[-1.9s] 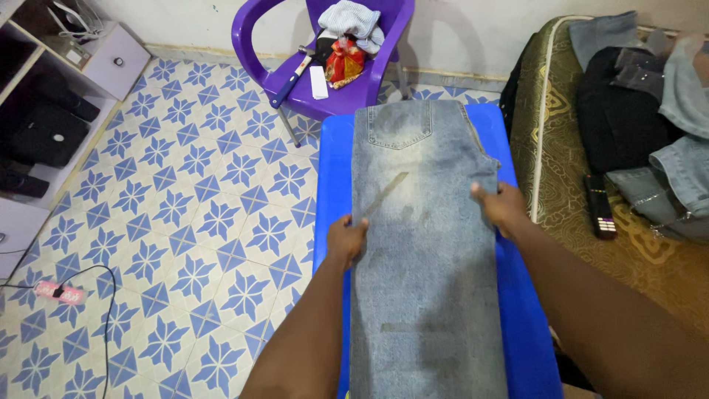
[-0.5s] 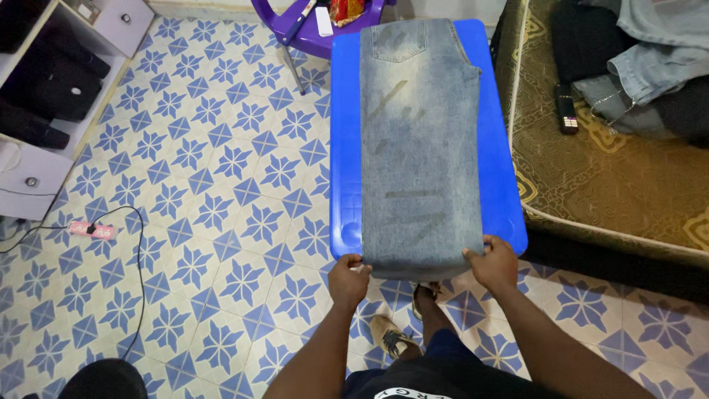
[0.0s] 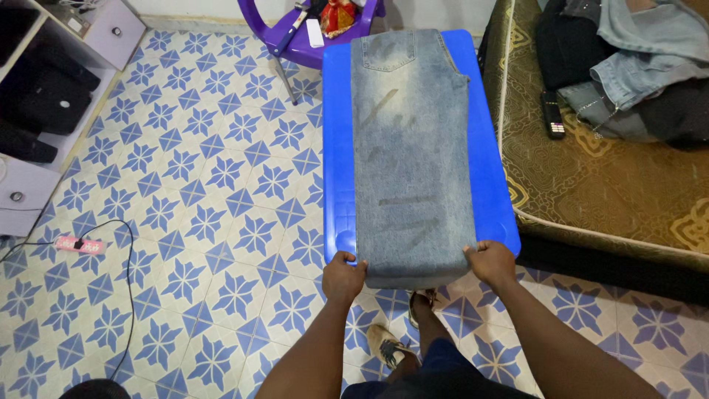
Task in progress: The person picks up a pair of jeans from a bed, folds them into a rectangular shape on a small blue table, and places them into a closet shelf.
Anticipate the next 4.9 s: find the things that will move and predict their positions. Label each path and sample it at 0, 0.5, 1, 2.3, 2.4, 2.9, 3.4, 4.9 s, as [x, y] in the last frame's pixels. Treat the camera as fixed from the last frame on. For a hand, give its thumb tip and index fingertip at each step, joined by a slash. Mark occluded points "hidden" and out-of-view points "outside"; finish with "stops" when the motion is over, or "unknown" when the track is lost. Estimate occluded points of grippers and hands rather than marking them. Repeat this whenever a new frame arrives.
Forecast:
faded blue jeans with dark streaks: [412, 153] [412, 142] [412, 145] [420, 123] [420, 121] [421, 128] [422, 121] [408, 124]
left hand: [365, 262]/[351, 259] [366, 198]/[349, 203] [363, 149]/[349, 157] [422, 101]/[398, 76] [422, 101]/[397, 76] [422, 101]/[397, 76] [425, 100]/[400, 75] [377, 229]/[350, 205]
right hand: [464, 249]/[479, 260] [456, 197]/[473, 211] [454, 127]/[462, 134] [453, 69]/[464, 76] [451, 76]/[461, 84] [474, 63]/[494, 59] [430, 90]/[440, 63] [439, 219]/[470, 196]

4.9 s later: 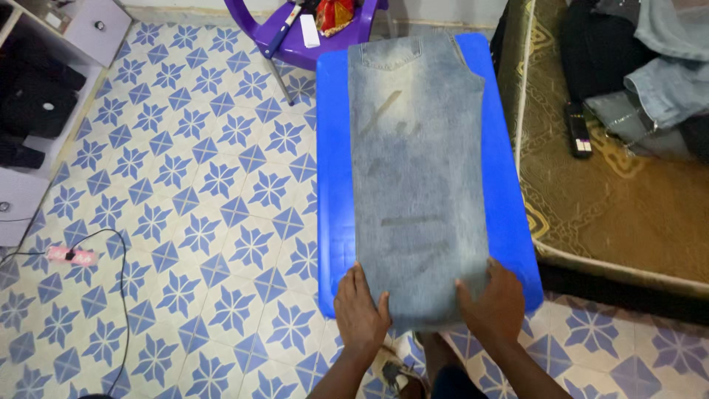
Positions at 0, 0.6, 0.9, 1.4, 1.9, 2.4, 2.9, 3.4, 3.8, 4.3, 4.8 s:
faded blue jeans with dark streaks: [419, 172] [417, 185] [415, 189] [419, 192] [419, 177] [416, 164] [417, 162] [416, 172] [412, 187] [411, 191] [415, 195]
left hand: [385, 294]/[353, 265] [374, 299]/[360, 301] [374, 290]/[362, 293] [370, 247]/[375, 250] [378, 239]/[385, 241] [378, 215]/[377, 209] [374, 269]/[375, 281] [375, 266]/[377, 271] [372, 320]/[362, 332] [366, 347]/[350, 341] [374, 345]/[351, 341]
right hand: [456, 284]/[493, 258] [474, 285]/[495, 292] [474, 279]/[494, 284] [473, 241]/[493, 253] [473, 231]/[482, 218] [473, 191]/[477, 182] [475, 258]/[482, 265] [473, 248]/[475, 251] [473, 309]/[482, 319] [476, 336]/[494, 332] [476, 337]/[480, 339]

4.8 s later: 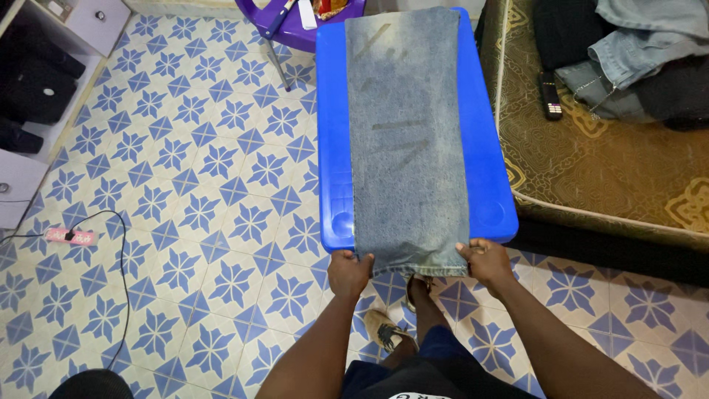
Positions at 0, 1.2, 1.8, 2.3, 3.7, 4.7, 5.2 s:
faded blue jeans with dark streaks: [407, 124] [416, 127] [415, 122] [414, 124] [412, 130] [419, 146] [415, 151]
left hand: [370, 256]/[349, 255] [370, 257]/[362, 257] [366, 257]/[361, 256] [372, 256]/[363, 261] [375, 260]/[366, 265] [384, 287]/[378, 296] [386, 309]/[378, 318]
right hand: [457, 245]/[461, 249] [467, 249]/[487, 263] [472, 244]/[483, 252] [463, 250]/[480, 257] [462, 250]/[477, 256] [471, 288]/[478, 296] [475, 312]/[482, 318]

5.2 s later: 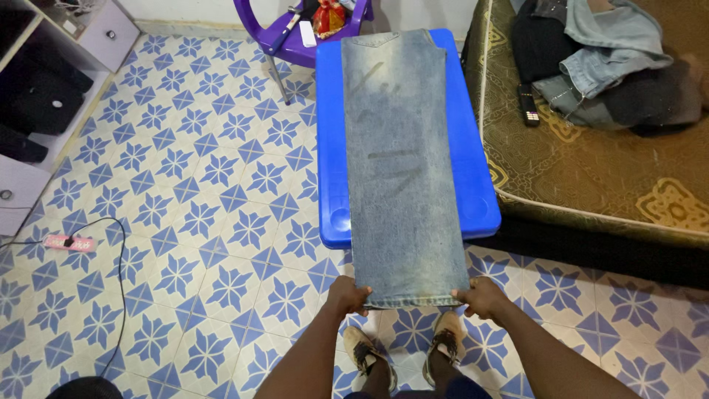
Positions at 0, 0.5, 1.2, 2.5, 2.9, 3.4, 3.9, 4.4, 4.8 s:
faded blue jeans with dark streaks: [399, 146] [403, 150] [388, 150] [394, 119] [402, 113] [386, 112] stops
left hand: [371, 288]/[363, 299] [374, 298]/[370, 300] [356, 305]/[356, 275] [360, 204]/[345, 207] [381, 201]/[372, 188] [382, 206]/[375, 176] [388, 207]/[379, 176] [353, 197]/[328, 172] [371, 187]/[339, 170]
right hand: [452, 291]/[459, 298] [449, 303]/[455, 304] [448, 307]/[447, 284] [439, 198]/[449, 184] [428, 190]/[433, 171] [392, 199]/[408, 167] [377, 193]/[398, 166] [408, 192]/[436, 164] [379, 204]/[392, 172]

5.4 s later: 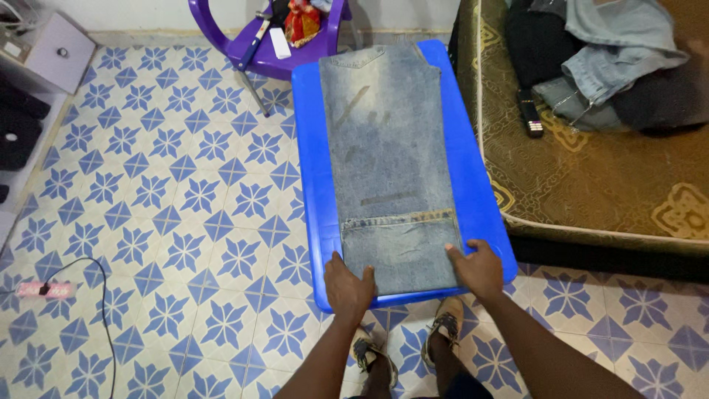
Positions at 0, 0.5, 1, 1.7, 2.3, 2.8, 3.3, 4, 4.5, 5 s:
faded blue jeans with dark streaks: [390, 166] [390, 173] [395, 185] [391, 188] [391, 185] [393, 191] [393, 183] [392, 191] [395, 190] [396, 198]
left hand: [370, 267]/[334, 250] [372, 263]/[347, 258] [377, 308]/[359, 293] [364, 322]/[349, 295] [363, 275]/[345, 267] [363, 307]/[346, 296] [361, 296]/[348, 316] [367, 316]/[365, 322] [361, 313]/[363, 306] [365, 343]/[372, 305]
right hand: [450, 249]/[472, 245] [446, 257]/[460, 248] [457, 296]/[467, 282] [455, 304]/[460, 260] [445, 267]/[458, 255] [452, 293]/[463, 271] [453, 287]/[473, 303] [453, 301]/[460, 318] [470, 293]/[474, 295] [462, 335]/[466, 299]

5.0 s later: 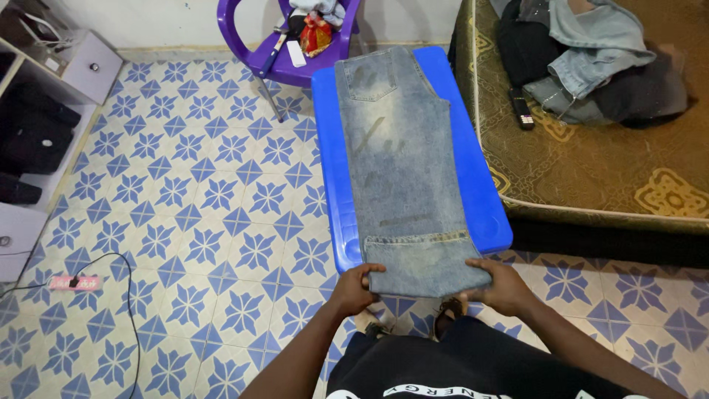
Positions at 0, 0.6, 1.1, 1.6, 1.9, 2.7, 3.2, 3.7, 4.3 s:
faded blue jeans with dark streaks: [403, 172] [399, 166] [399, 164] [396, 158] [396, 151] [397, 127] [392, 119] stops
left hand: [379, 301]/[384, 269] [380, 272]/[376, 255] [368, 290]/[366, 253] [366, 286]/[371, 242] [374, 249]/[369, 245] [362, 143]/[365, 151] [358, 147]/[348, 147] [363, 151]/[344, 158] [358, 171]/[348, 180]
right hand: [465, 291]/[467, 261] [475, 269]/[461, 247] [473, 270]/[458, 250] [471, 253]/[456, 237] [469, 224]/[462, 216] [434, 110]/[435, 115] [430, 134]/[441, 122] [427, 147]/[447, 152] [433, 163]/[450, 175]

